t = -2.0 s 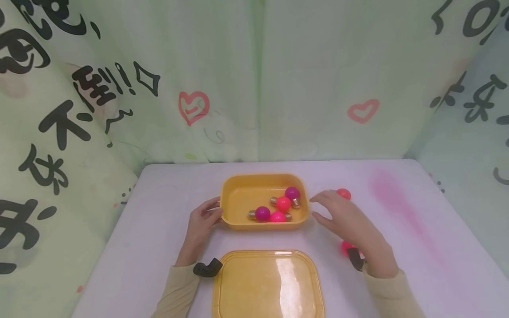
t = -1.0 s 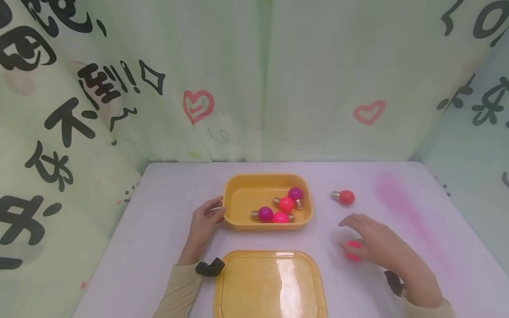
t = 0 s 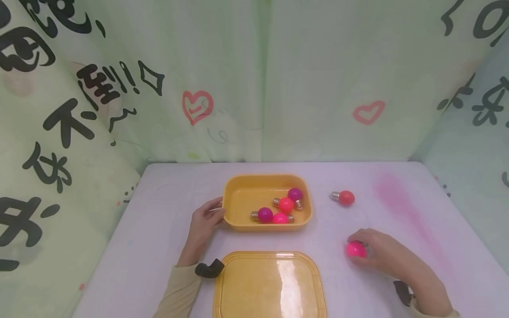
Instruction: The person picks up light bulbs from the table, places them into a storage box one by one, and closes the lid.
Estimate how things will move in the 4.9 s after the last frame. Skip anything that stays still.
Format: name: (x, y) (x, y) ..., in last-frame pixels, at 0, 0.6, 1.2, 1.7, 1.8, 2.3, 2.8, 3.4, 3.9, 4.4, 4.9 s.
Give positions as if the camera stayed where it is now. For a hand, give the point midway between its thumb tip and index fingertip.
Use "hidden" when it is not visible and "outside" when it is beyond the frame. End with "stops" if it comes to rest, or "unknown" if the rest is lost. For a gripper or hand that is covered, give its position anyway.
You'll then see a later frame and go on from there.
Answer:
pink light bulb: (355, 251) (350, 240) (339, 232) (328, 223) (326, 221) (310, 208) (296, 205) (289, 205) (286, 204) stops
right hand: (354, 249) (347, 241) (339, 232) (329, 224) (326, 221) (311, 210) (296, 204) (291, 206) (288, 206) (286, 204) (280, 202)

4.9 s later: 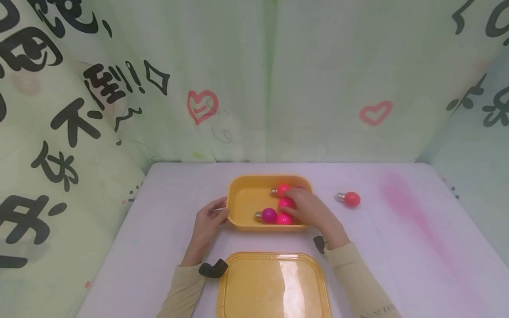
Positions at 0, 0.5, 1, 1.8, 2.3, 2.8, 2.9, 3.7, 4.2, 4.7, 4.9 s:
red light bulb: (350, 200) (350, 200) (350, 200) (350, 199) (349, 199) (350, 198) (349, 199) (350, 198) (347, 195) (336, 191) (331, 189)
right hand: (284, 203) (289, 205) (299, 203) (331, 199) (349, 196) (352, 199) (351, 199) (352, 200) (349, 197) (338, 192) (334, 191)

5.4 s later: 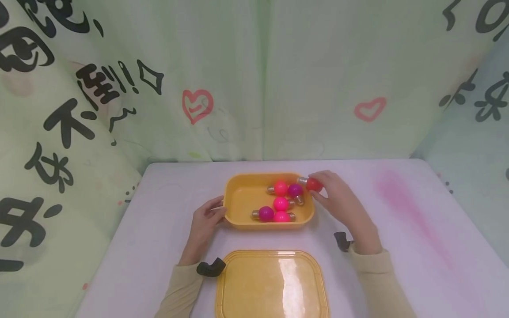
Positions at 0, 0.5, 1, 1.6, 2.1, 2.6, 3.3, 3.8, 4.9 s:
red light bulb: (312, 184) (294, 187) (282, 191) (271, 196) (266, 198) stops
left hand: (233, 202) (233, 202) (233, 202) (233, 202) (233, 202) (233, 202) (233, 202) (233, 203) (223, 219)
right hand: (315, 187) (298, 189) (286, 194) (275, 197) (271, 199) (269, 200) (271, 199) (279, 200) (315, 214)

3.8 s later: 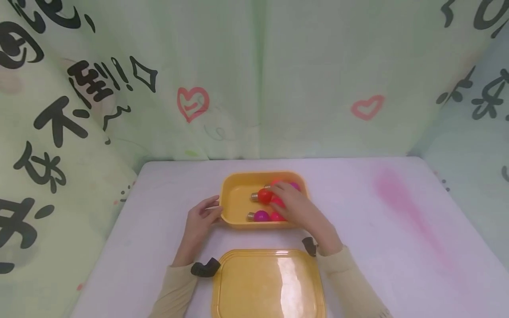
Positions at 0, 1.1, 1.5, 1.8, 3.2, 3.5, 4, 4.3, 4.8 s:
left hand: (229, 201) (220, 217) (218, 226) (217, 236) (226, 265) (225, 266) (225, 264) (224, 264) (220, 255)
right hand: (276, 198) (312, 212) (323, 221) (323, 232) (317, 260) (317, 260) (317, 261) (318, 259) (314, 249)

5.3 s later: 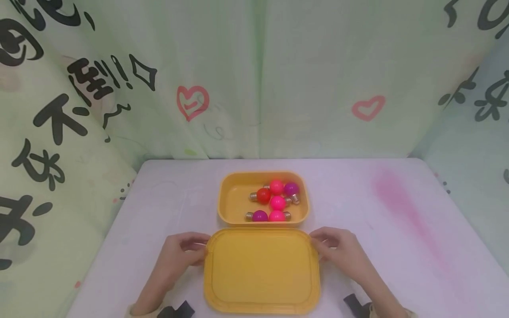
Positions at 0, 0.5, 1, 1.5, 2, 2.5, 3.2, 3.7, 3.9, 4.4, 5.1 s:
yellow box lid: (262, 270) (264, 250) (263, 232) (261, 220) (261, 208) (260, 201) (263, 196) (264, 199) (264, 197) (265, 192) (263, 193)
left hand: (216, 243) (217, 225) (214, 209) (212, 198) (209, 191) (210, 190) (216, 194) (218, 196) (220, 198) stops
right hand: (314, 238) (320, 223) (322, 209) (322, 198) (326, 192) (325, 190) (323, 189) (321, 191) stops

